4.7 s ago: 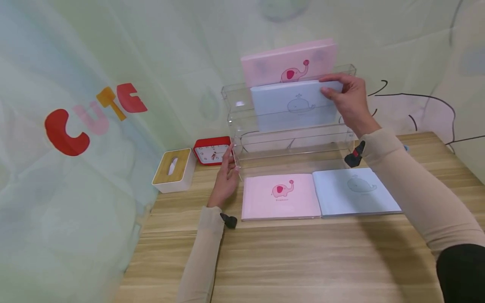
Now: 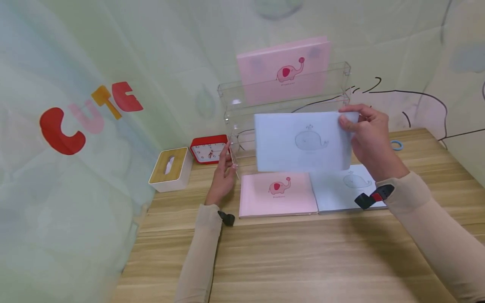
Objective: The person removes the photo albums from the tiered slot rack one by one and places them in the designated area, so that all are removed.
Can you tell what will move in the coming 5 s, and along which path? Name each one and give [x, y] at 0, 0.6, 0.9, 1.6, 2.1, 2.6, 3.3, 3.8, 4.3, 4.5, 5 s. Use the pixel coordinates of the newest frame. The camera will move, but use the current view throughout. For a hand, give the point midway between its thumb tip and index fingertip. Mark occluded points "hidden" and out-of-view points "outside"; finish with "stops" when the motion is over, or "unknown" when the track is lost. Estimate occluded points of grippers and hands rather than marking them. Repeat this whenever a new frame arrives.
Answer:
light blue whale photo album: [304, 142] [301, 159] [299, 163] [293, 182] [291, 190] [288, 200] [286, 213] [285, 222] [284, 231] [284, 233] [281, 238]
right hand: [326, 112] [321, 130] [320, 135] [312, 154] [310, 162] [308, 170] [305, 181] [301, 189] [299, 197] [297, 199] [295, 205]

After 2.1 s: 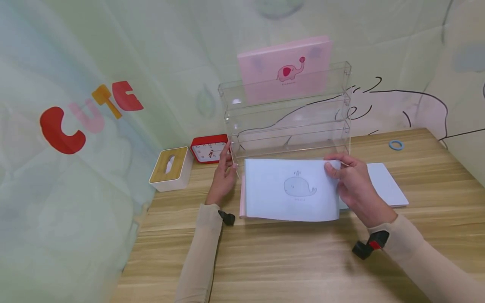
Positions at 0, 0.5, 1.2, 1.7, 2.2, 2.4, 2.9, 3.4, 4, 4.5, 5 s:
light blue whale photo album: [292, 189] [288, 200] [287, 213] [285, 221] [285, 231] [285, 233] [282, 237] [282, 243] stops
right hand: [311, 161] [309, 169] [305, 180] [302, 189] [300, 197] [298, 199] [295, 204] [293, 209] [294, 208] [296, 206] [298, 207]

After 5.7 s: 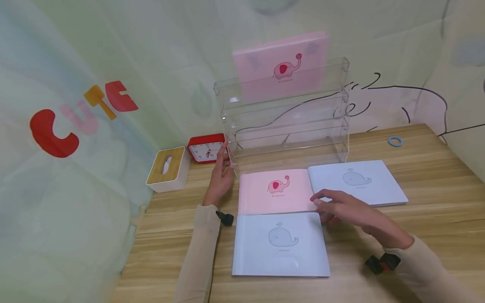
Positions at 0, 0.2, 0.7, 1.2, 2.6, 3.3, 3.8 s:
right hand: [302, 202] [305, 197] [312, 154] [313, 124] [323, 71] [324, 50] [319, 47]

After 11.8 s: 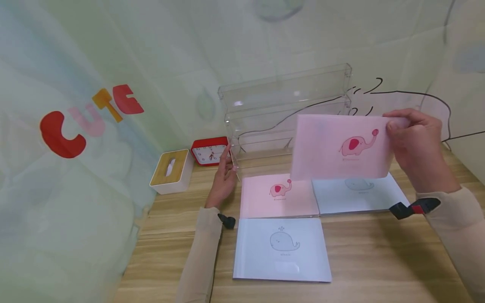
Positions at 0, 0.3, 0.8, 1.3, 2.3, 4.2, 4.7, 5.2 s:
pink elephant photo album: [346, 147] [347, 154] [355, 164] [361, 183] [375, 210] hidden hidden [375, 239]
right hand: [372, 113] [374, 119] [378, 131] [381, 146] [392, 173] unknown

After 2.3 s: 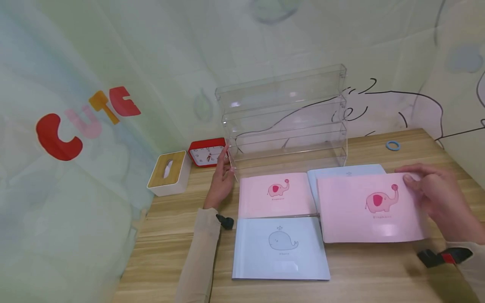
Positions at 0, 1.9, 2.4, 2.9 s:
pink elephant photo album: [371, 208] hidden hidden [372, 236]

